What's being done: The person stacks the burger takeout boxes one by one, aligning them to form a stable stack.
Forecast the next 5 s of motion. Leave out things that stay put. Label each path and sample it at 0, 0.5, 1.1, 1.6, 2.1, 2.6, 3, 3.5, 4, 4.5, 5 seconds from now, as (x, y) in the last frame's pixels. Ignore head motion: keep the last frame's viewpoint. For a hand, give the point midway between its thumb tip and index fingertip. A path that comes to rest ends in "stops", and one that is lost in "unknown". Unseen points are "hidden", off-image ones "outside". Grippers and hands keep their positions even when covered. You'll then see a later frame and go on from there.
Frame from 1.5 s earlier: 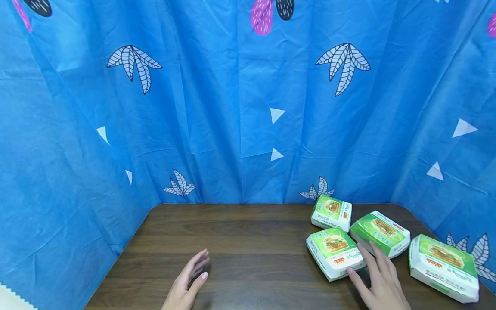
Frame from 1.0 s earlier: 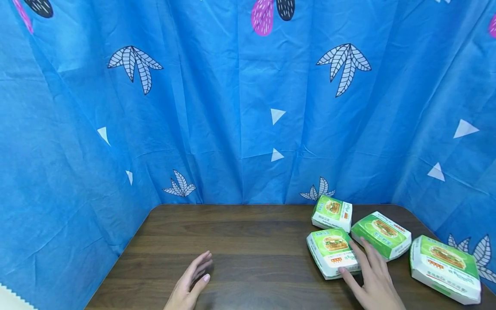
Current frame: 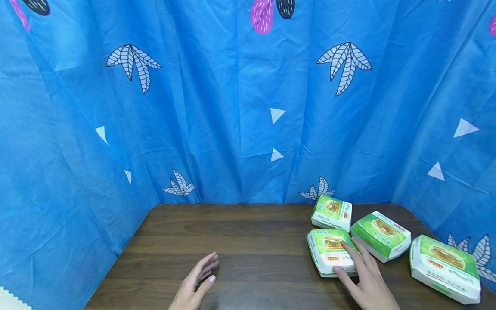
right hand: (339, 256) (339, 255) (336, 254) (334, 252) (335, 249) (337, 247) (336, 244) (333, 243) (331, 243) stops

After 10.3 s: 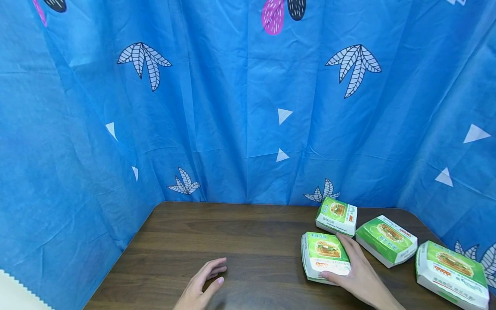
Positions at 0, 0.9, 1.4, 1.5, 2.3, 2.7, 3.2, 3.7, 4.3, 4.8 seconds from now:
green and white burger box: (325, 257) (324, 257) (322, 257) (322, 257) (319, 258) (317, 260) (314, 261) (312, 262) (308, 265) (305, 267)
right hand: (331, 253) (327, 253) (325, 254) (325, 254) (323, 254) (321, 255) (318, 256) (315, 258) (311, 260) (307, 263)

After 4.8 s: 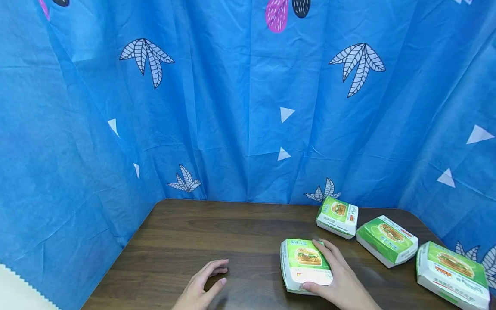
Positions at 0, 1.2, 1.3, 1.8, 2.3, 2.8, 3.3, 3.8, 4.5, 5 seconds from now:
green and white burger box: (306, 266) (303, 269) (303, 269) (303, 270) (302, 270) (300, 269) (298, 269) (295, 268) (292, 267) (289, 266)
left hand: (226, 274) (225, 273) (224, 272) (224, 270) (229, 269) (238, 268) (249, 267) (257, 266) (266, 263) (270, 261)
right hand: (308, 262) (305, 265) (305, 265) (304, 265) (303, 265) (301, 265) (298, 264) (295, 264) (293, 263) (290, 262)

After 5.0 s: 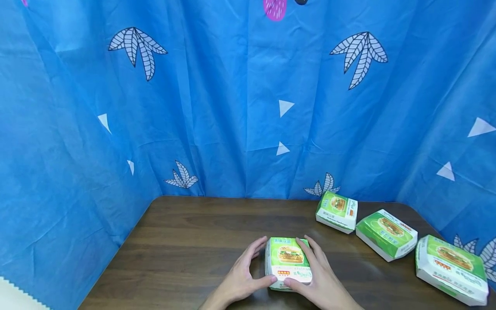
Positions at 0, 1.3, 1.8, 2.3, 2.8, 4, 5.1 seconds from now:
right hand: (291, 259) (290, 259) (293, 252) (296, 239) (303, 228) (327, 215) (335, 219)

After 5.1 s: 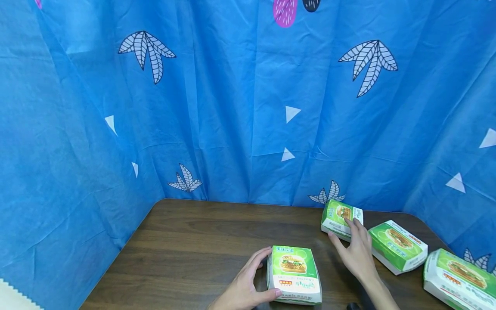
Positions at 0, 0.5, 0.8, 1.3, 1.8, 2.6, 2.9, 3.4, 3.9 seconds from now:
green and white burger box: (343, 220) (342, 220) (342, 220) (339, 221) (334, 222) (327, 225) (327, 225) (325, 228) (324, 231)

